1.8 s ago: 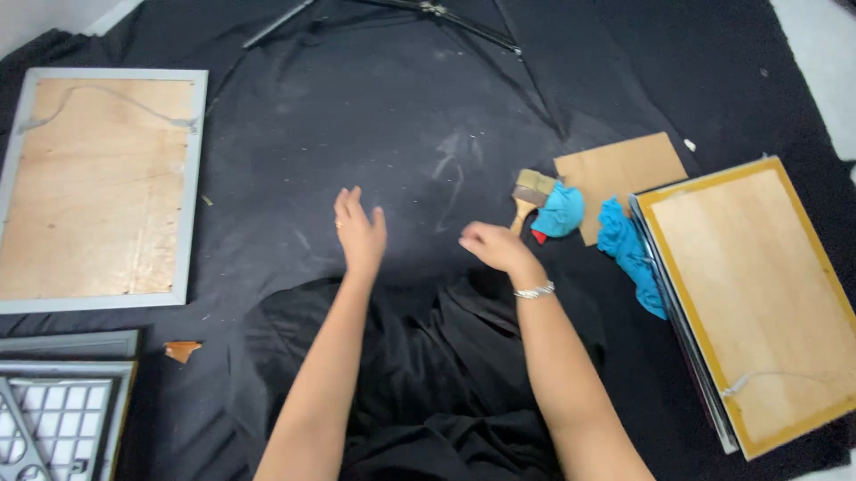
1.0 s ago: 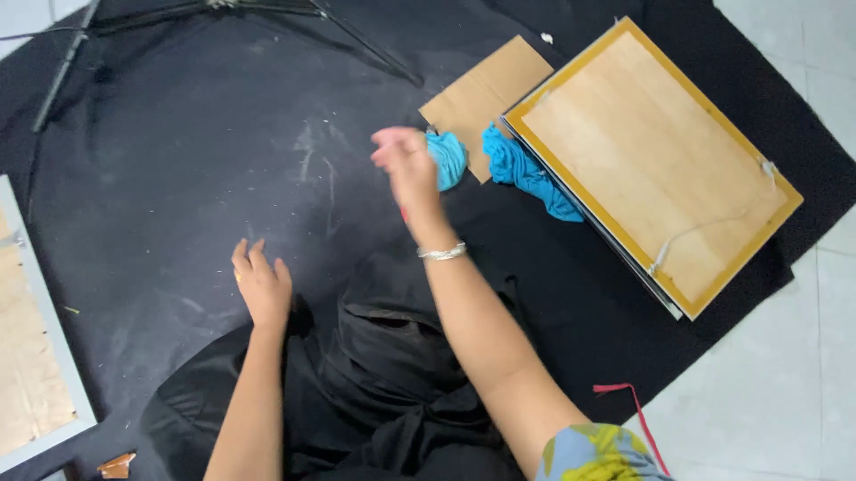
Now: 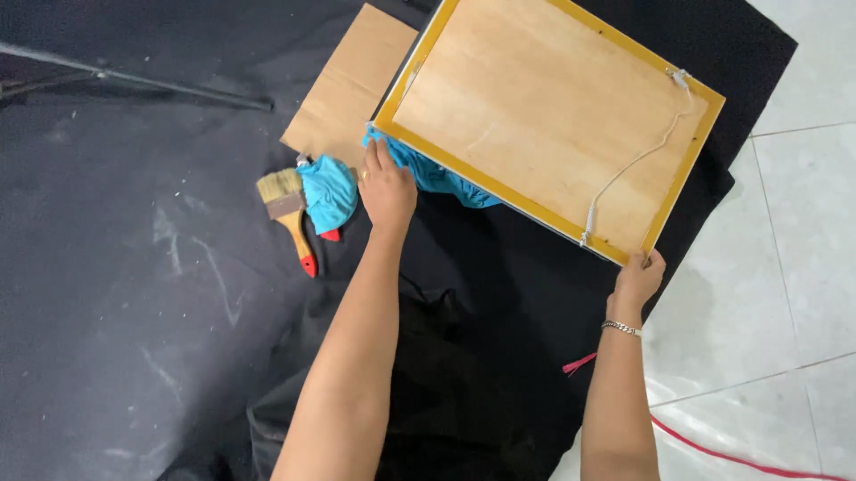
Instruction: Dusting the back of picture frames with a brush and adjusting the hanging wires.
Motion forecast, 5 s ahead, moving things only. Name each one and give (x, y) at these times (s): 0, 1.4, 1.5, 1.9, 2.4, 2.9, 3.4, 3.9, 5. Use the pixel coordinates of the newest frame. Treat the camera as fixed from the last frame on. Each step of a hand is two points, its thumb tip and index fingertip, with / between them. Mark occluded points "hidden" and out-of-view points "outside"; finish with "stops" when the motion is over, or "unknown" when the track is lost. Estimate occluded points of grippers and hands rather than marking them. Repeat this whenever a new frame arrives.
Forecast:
yellow-edged picture frame: (548, 118) (521, 148) (500, 147) (270, 220) (75, 376) (83, 381) (112, 360) (49, 419) (49, 419)
white hanging wire: (645, 155) (636, 199) (624, 194) (415, 157) (175, 258) (189, 269) (216, 261) (178, 293) (182, 294)
left hand: (403, 172)/(381, 140) (367, 168)/(346, 174) (334, 179)/(315, 187) (109, 359)/(100, 367) outside outside (91, 479)/outside (136, 408)/(109, 395) (245, 369)/(245, 371)
right hand: (641, 248)/(653, 246) (655, 262)/(650, 276) (648, 259)/(645, 274) (487, 203)/(514, 202) (251, 241)/(285, 235) (268, 247)/(294, 247) (290, 270)/(314, 277) (199, 325)/(209, 310) (280, 331)/(288, 320)

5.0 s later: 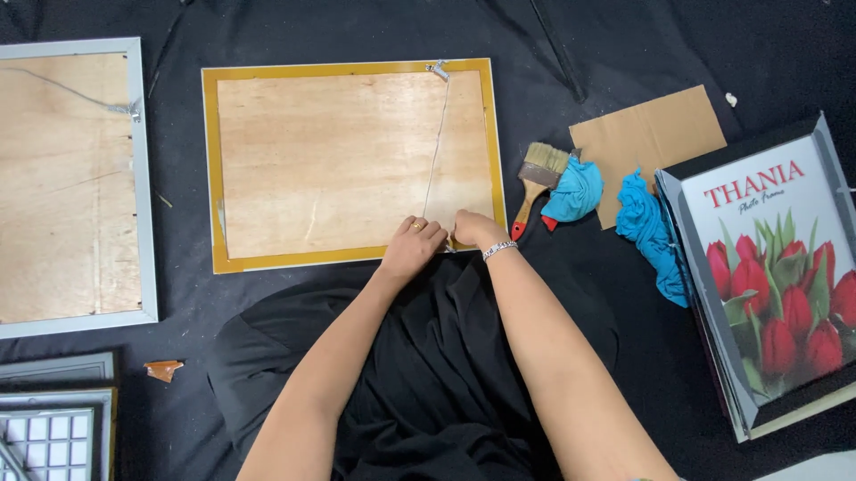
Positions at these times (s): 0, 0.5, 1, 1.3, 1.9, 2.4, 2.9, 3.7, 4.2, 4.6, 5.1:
left hand: (443, 236)/(439, 238) (440, 238)/(434, 235) (433, 245)/(429, 235) (432, 242)/(427, 231) (430, 236)/(427, 229) (430, 234)/(424, 229) (428, 236)/(423, 230) (427, 238)/(424, 230) (425, 235)/(422, 230) stops
right hand: (461, 231)/(463, 229) (461, 232)/(463, 224) (450, 239)/(449, 237) (441, 242)/(441, 237) (439, 238)/(448, 244) (445, 239)/(440, 233) (433, 236)/(444, 235) (429, 252)/(439, 257) (435, 242)/(433, 233) (430, 238)/(440, 236) (426, 235)/(441, 239)

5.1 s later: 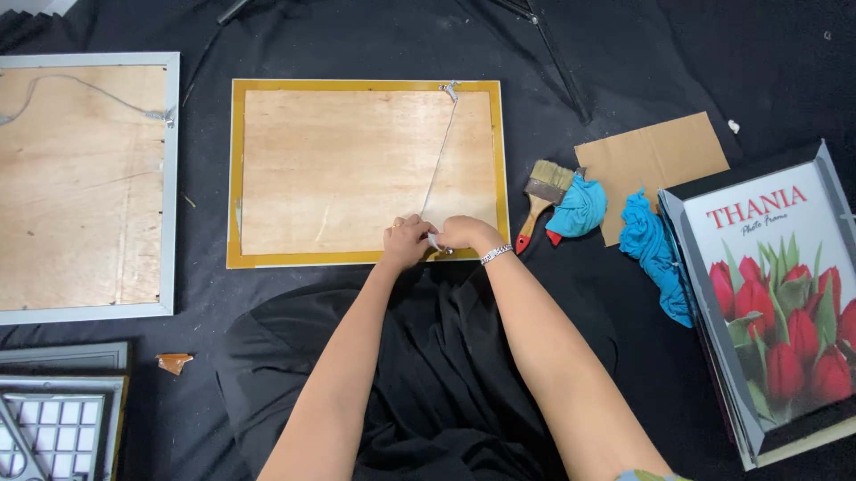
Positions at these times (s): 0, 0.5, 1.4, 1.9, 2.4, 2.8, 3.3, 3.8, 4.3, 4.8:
right hand: (437, 241)/(451, 246) (448, 247)/(445, 242) (442, 260)/(449, 237) (446, 252)/(440, 234) (436, 221)/(444, 230) (444, 228)/(449, 236) (449, 239)/(449, 237) (438, 227)/(453, 239) (449, 251)/(443, 235) (444, 213)/(454, 219)

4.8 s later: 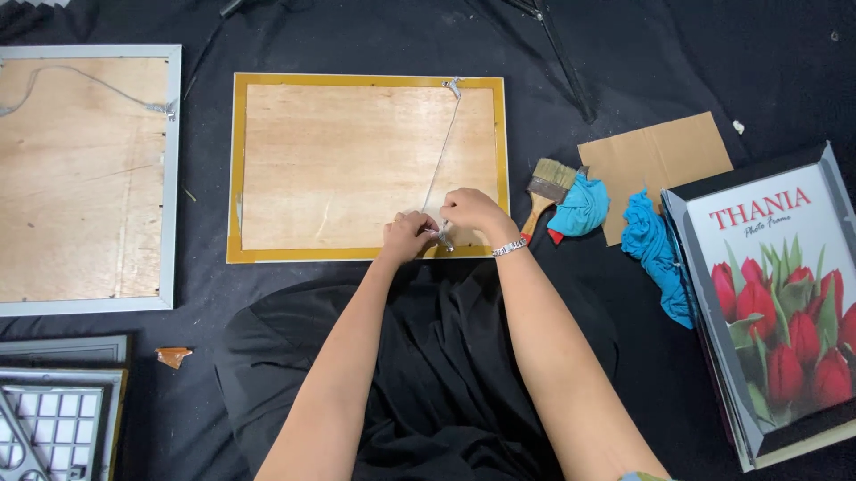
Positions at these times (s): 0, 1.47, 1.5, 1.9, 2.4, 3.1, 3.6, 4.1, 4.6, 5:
right hand: (445, 214)/(455, 220) (441, 225)/(443, 227) (442, 232)/(442, 232) (445, 221)/(453, 225) (452, 222)/(448, 225) (444, 251)/(442, 232) (435, 230)/(442, 233) (440, 216)/(444, 223) (450, 220)/(446, 222) (437, 243)/(441, 235)

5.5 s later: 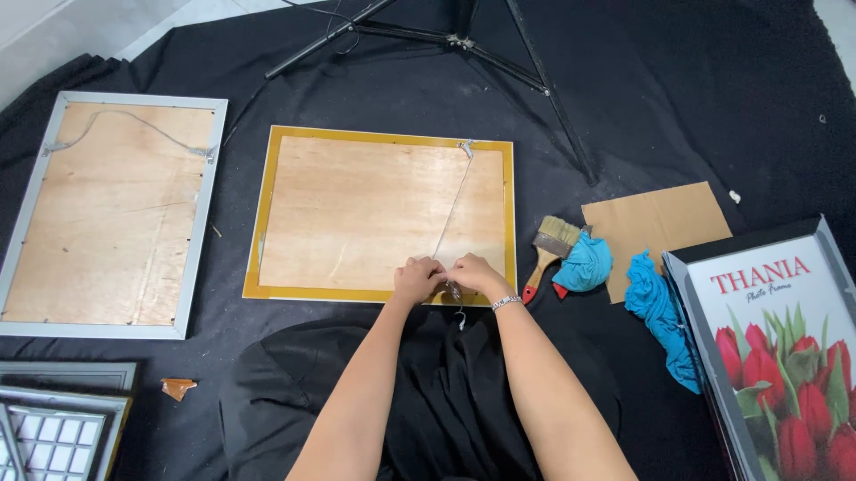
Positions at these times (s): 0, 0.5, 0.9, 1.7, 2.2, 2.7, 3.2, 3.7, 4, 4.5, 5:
right hand: (450, 280)/(455, 284) (446, 249)/(455, 256) (455, 291)/(459, 290) (443, 276)/(451, 281) (447, 246)/(448, 251) (452, 283)/(451, 276) (450, 268)/(461, 275) (447, 270)/(454, 272) (452, 238)/(453, 238) (455, 255)/(454, 253) (447, 273)/(453, 276)

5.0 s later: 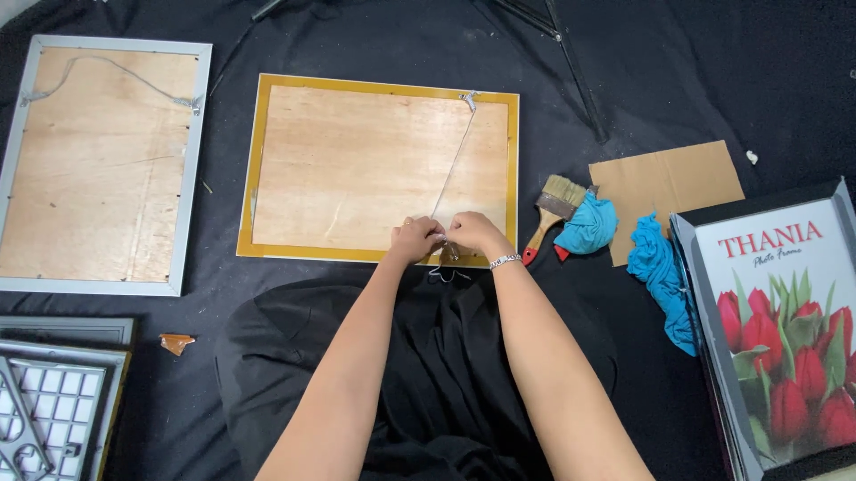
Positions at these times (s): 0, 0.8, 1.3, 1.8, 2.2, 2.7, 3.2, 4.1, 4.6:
right hand: (448, 237)/(454, 241) (447, 217)/(451, 224) (442, 212)/(453, 223) (445, 251)/(451, 244) (441, 234)/(451, 238) (448, 195)/(454, 207) (441, 236)/(447, 240) (445, 249)/(448, 243) (447, 219)/(452, 226)

